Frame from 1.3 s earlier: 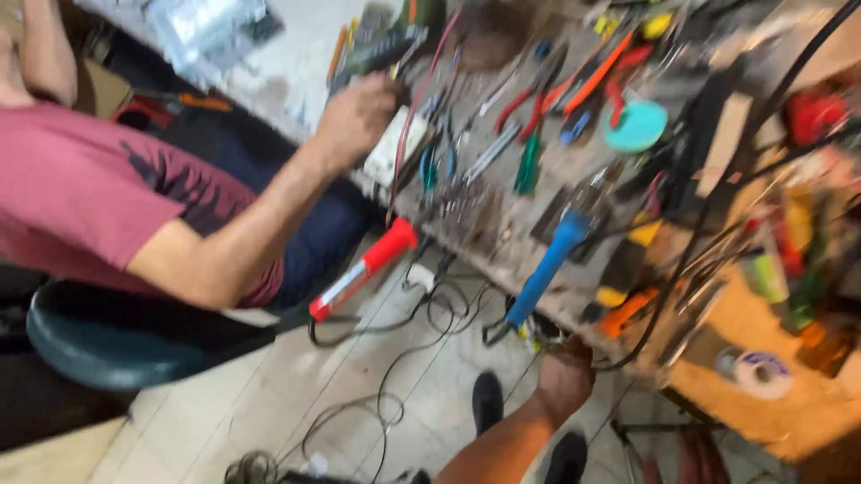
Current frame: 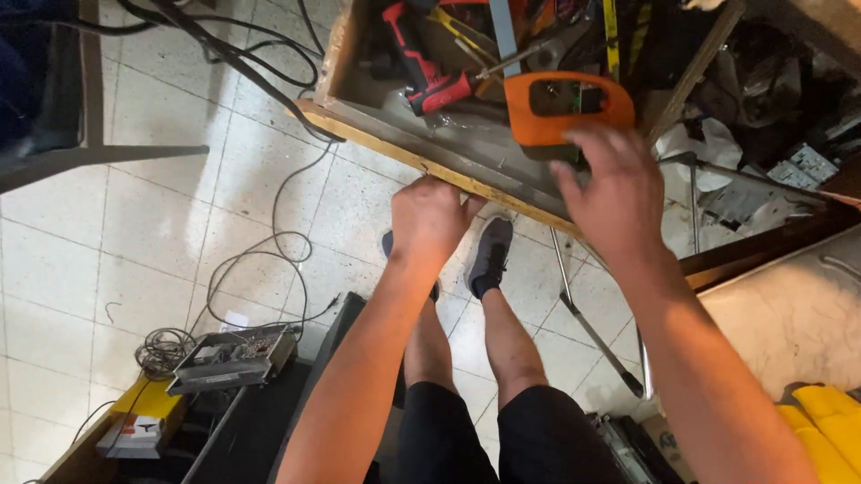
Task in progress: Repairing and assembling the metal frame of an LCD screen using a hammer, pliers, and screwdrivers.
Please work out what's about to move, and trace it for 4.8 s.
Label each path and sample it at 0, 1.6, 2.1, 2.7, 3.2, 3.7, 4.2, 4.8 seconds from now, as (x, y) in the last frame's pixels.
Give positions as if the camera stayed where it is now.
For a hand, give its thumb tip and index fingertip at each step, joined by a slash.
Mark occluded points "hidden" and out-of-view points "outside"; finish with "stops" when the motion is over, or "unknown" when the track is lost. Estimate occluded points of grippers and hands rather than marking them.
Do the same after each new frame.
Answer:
wooden tool drawer: (491, 101) (463, 133) hidden hidden hidden hidden hidden hidden
dark steel bar (handleless hammer head): (554, 152) (549, 286) outside outside outside outside outside outside
left hand: (485, 202)/(450, 204) (464, 178)/(445, 180) (534, 50)/(527, 58) outside outside outside outside outside
right hand: (550, 169)/(566, 141) (552, 321)/(563, 316) unknown

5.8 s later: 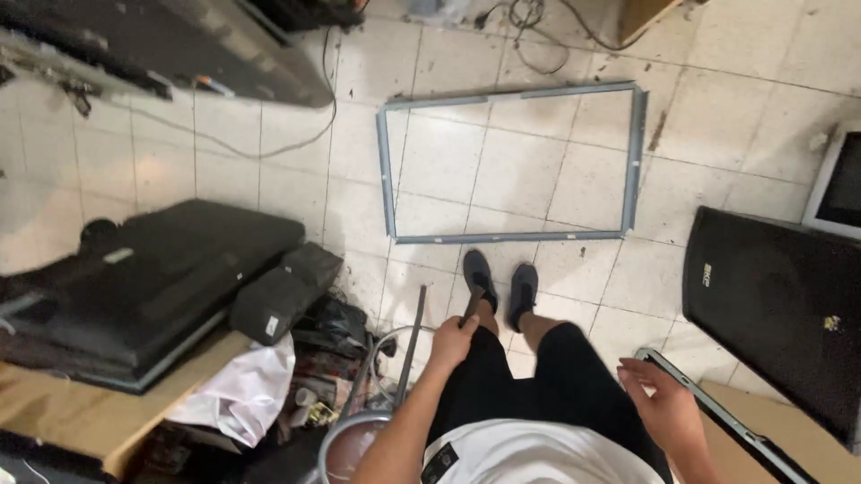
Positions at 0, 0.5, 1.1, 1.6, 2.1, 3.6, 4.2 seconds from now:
dark steel bar (handleless hammer head): (471, 308) (449, 269) (476, 233) (483, 242) (485, 240) (483, 242) (484, 247)
gray rectangular metal LCD frame: (511, 164) (511, 164) (505, 177) stops
left hand: (474, 311)/(466, 330) (448, 272)/(443, 275) (476, 237)/(463, 235) (482, 248)/(479, 248) (489, 234)/(488, 236) (484, 238)/(482, 238) (482, 240)/(481, 240)
right hand: (620, 370)/(616, 364) (589, 272)/(591, 267) (540, 247)/(537, 236) (521, 245)/(517, 239) stops

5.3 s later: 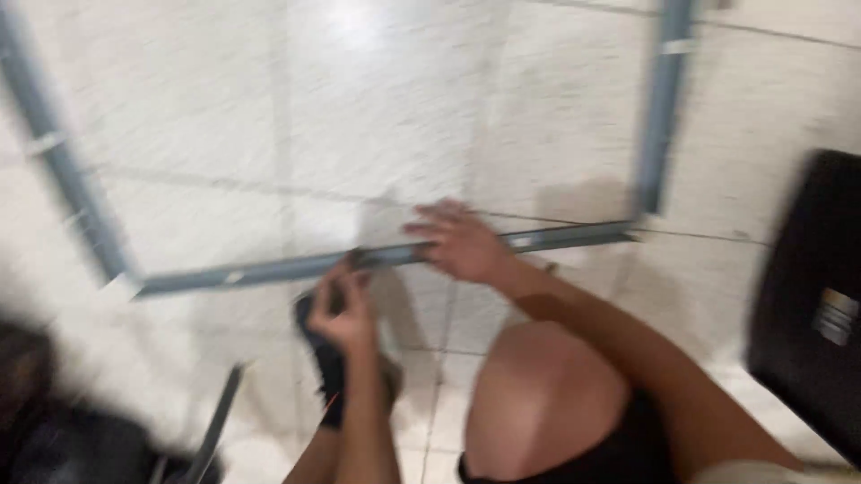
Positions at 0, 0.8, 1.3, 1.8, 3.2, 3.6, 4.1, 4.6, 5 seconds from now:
dark steel bar (handleless hammer head): (343, 282) (342, 285) (317, 300) (296, 319) (297, 315) (305, 305) (237, 342) hidden hidden
gray rectangular metal LCD frame: (363, 87) (348, 80) (381, 51) (367, 84) (386, 119) (392, 120) (389, 114) (325, 122) outside
left hand: (355, 266)/(355, 266) (333, 265)/(340, 263) (340, 265)/(341, 265) (337, 264)/(338, 262) (339, 271)/(335, 261) (336, 270)/(338, 262) (251, 310)/(258, 298) outside unknown
right hand: (425, 262)/(416, 252) (437, 268)/(417, 253) (432, 262)/(418, 255) (435, 263)/(424, 254) (427, 259)/(419, 250) (428, 259)/(418, 250) (424, 262)/(424, 256) (398, 301)/(405, 297) unknown

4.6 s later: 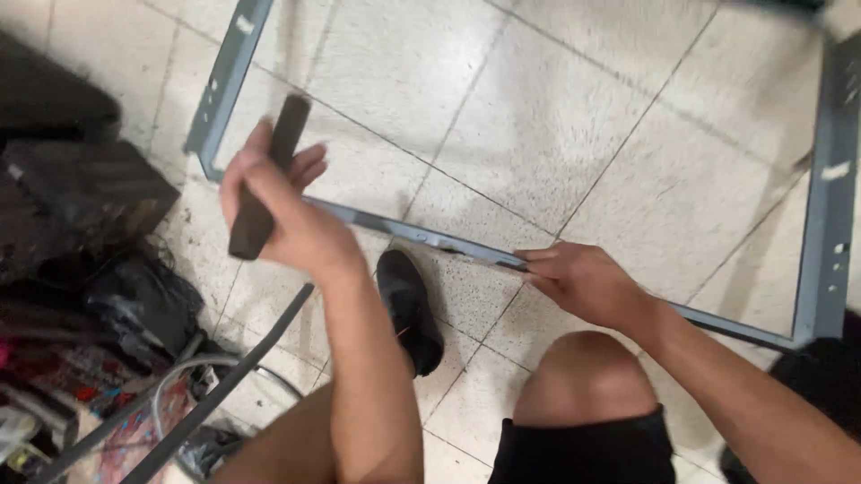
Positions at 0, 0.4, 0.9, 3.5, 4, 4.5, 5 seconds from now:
gray rectangular metal LCD frame: (538, 141) outside hidden hidden hidden hidden hidden
right hand: (526, 275)/(526, 276) (731, 108)/(748, 78) unknown

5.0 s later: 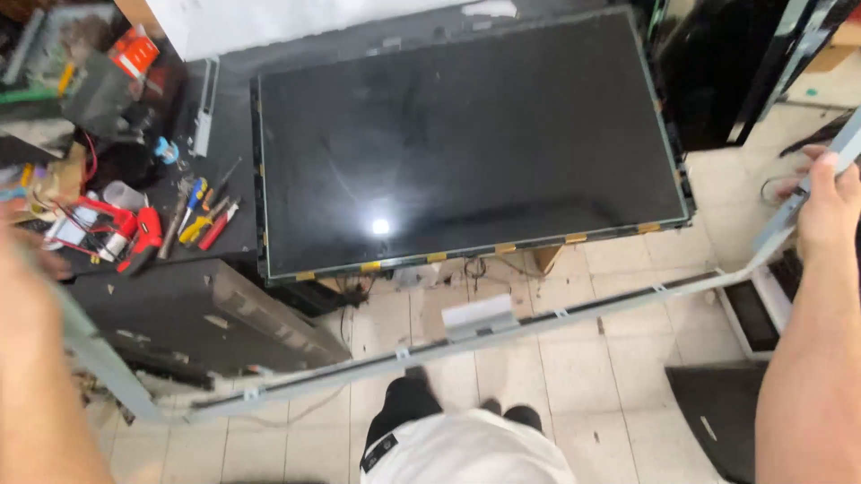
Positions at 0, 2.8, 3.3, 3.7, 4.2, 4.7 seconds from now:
gray rectangular metal LCD frame: (437, 208) (481, 168) (470, 153) (464, 157) stops

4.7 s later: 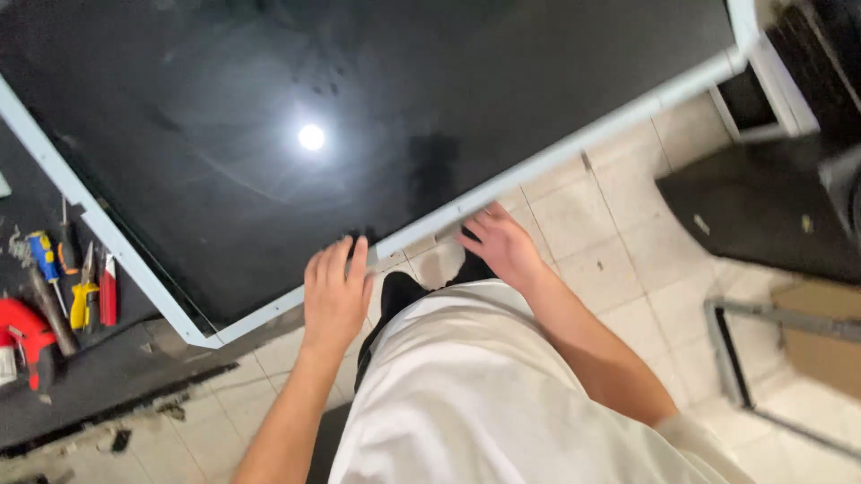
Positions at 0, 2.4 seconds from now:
gray rectangular metal LCD frame: (363, 67) (341, 102)
left hand: (375, 270)/(359, 240) (209, 300)/(204, 310)

